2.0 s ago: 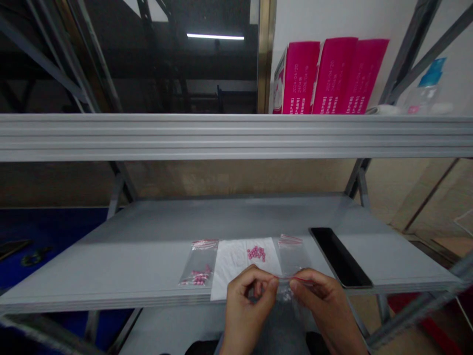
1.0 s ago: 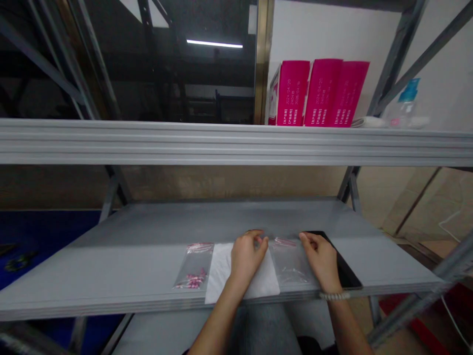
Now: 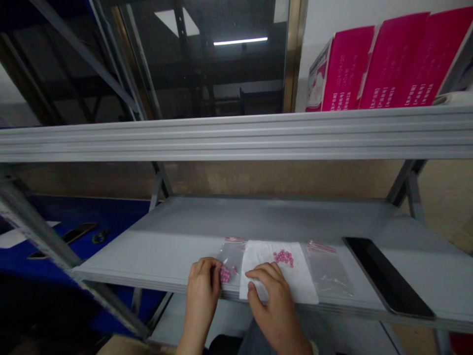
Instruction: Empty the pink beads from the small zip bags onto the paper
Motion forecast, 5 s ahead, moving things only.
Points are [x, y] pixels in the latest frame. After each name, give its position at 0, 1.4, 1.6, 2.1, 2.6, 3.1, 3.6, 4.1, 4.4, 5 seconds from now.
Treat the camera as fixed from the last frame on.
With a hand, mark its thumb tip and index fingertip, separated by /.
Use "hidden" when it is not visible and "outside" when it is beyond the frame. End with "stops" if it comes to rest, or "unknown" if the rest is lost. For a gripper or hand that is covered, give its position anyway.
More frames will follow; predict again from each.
small clear zip bag: [231, 260] [267, 305] [274, 304] [282, 329] [281, 328] [277, 321] [273, 323] [276, 327] [276, 340] [261, 252]
left hand: [218, 264]/[221, 268] [239, 287]/[249, 295] [254, 293]/[258, 299] [284, 300]/[275, 325] [270, 311]/[270, 329] [291, 349]/[275, 280] [286, 332]/[284, 292] [283, 323]/[292, 310] [281, 312]/[291, 309] [266, 261]/[270, 244]
right hand: [254, 287]/[242, 281] [281, 300]/[287, 309] [280, 299]/[286, 311] [275, 314]/[281, 321] [277, 313]/[287, 326] [284, 313]/[293, 323] [287, 323]/[278, 309] [281, 324]/[275, 330] [282, 318]/[281, 323] [284, 278]/[269, 276]

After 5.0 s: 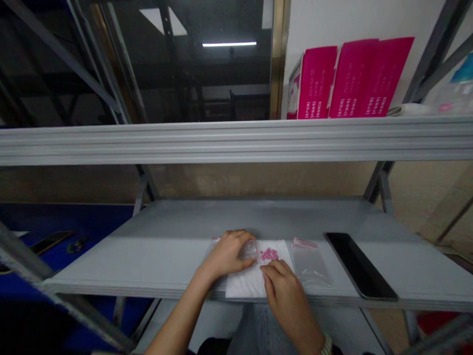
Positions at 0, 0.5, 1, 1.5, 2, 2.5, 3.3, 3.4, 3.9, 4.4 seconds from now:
small clear zip bag: [248, 251] [251, 252] [253, 252] [248, 254] [260, 273] [280, 295] [287, 307] [292, 309] [307, 304] [318, 297]
left hand: [253, 259]/[257, 243] [256, 263]/[258, 246] [256, 261]/[260, 247] [249, 259]/[252, 240] [266, 280]/[258, 253] [269, 292]/[268, 282] [277, 289]/[278, 305] [280, 289]/[281, 305] [294, 280]/[298, 292] [299, 261]/[303, 270]
right hand: [269, 275]/[256, 275] [269, 274]/[256, 265] [269, 275]/[257, 262] [270, 272]/[256, 261] [260, 276]/[261, 271] [280, 279]/[277, 295] [285, 290]/[290, 308] [291, 290]/[297, 308] [313, 282]/[314, 297] [328, 269]/[324, 273]

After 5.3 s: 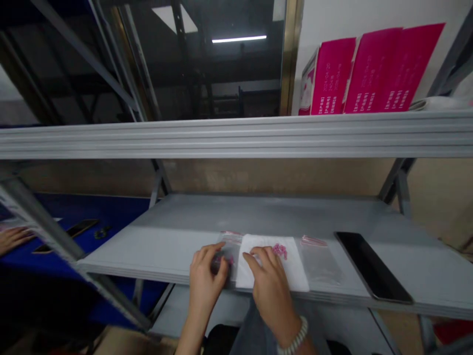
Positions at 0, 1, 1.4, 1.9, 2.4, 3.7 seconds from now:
small clear zip bag: [228, 254] [246, 273] [257, 287] [262, 300] [262, 292] [257, 299]
left hand: [225, 258]/[229, 247] [224, 276]/[237, 282] [245, 284]/[248, 289] [266, 284]/[260, 305] [255, 290]/[251, 307] [265, 275]/[276, 270]
right hand: [261, 266]/[245, 256] [264, 267]/[268, 280] [263, 284]/[271, 297] [262, 298]/[267, 306] [272, 291]/[281, 303] [279, 277]/[273, 279]

